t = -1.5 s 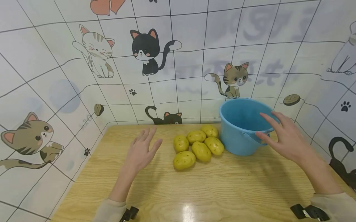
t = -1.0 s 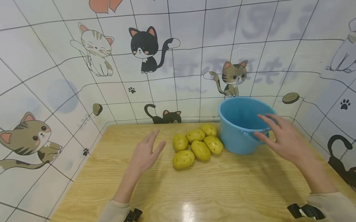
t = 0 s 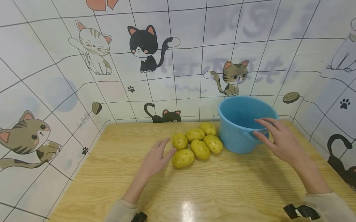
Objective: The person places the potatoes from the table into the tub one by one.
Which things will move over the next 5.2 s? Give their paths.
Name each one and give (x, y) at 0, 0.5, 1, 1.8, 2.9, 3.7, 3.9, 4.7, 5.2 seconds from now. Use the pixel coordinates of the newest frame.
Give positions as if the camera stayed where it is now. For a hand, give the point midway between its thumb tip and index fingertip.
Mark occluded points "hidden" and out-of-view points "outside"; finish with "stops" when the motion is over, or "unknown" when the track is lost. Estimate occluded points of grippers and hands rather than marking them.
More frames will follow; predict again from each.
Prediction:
yellow potato: (183, 158) (183, 158) (183, 158) (184, 157) (183, 152) (185, 139) (186, 136) (192, 125) (197, 120)
left hand: (175, 144) (178, 146) (182, 149) (187, 155) (186, 152) (187, 140) (187, 137) (194, 126) (199, 120)

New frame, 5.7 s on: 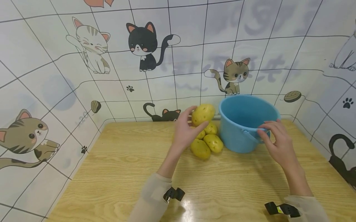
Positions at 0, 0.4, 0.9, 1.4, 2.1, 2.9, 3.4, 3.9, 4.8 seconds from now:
yellow potato: (203, 114) (208, 110) (216, 107) (223, 106) (234, 107) (240, 113) (240, 121) stops
left hand: (205, 114) (210, 110) (219, 107) (226, 106) (234, 106) (241, 109) (242, 111) (237, 113) (223, 118)

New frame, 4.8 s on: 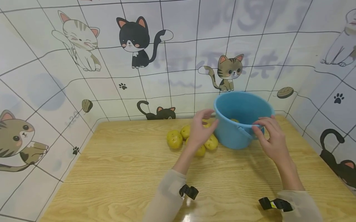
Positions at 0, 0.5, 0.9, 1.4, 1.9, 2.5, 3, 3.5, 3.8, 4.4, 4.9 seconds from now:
left hand: (218, 115) (209, 118) (204, 120) (197, 123) (190, 123) (182, 123) (178, 125) (176, 129) (176, 131) (178, 136) (179, 137)

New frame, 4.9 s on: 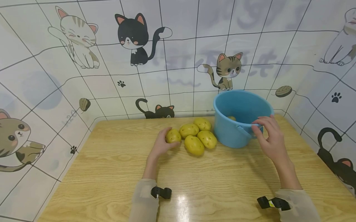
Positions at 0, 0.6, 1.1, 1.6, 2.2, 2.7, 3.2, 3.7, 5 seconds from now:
yellow potato: (174, 137) (174, 136) (174, 131) (178, 126) (184, 121) (193, 116) (203, 112) (211, 106) (233, 102)
left hand: (178, 135) (177, 135) (178, 130) (181, 124) (187, 120) (195, 115) (205, 110) (213, 105) (237, 101)

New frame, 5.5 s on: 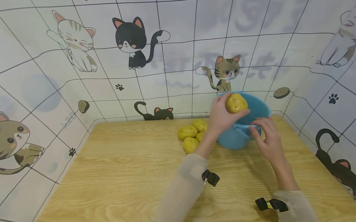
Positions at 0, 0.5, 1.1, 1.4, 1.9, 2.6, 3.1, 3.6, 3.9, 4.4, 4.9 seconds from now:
left hand: (242, 101) (240, 101) (236, 107) (230, 109) (222, 111) (212, 117) (206, 121) (202, 127) (200, 131) (197, 138) (195, 143)

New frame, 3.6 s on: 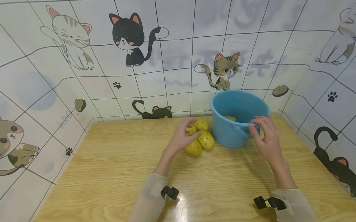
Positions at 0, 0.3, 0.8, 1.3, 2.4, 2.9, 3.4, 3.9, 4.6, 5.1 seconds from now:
yellow potato: (193, 147) (193, 147) (193, 147) (193, 147) (193, 149) (194, 149) (193, 145) (192, 136) (195, 126) (200, 118)
left hand: (201, 126) (199, 130) (196, 136) (194, 142) (196, 148) (196, 149) (195, 143) (194, 135) (197, 123) (202, 115)

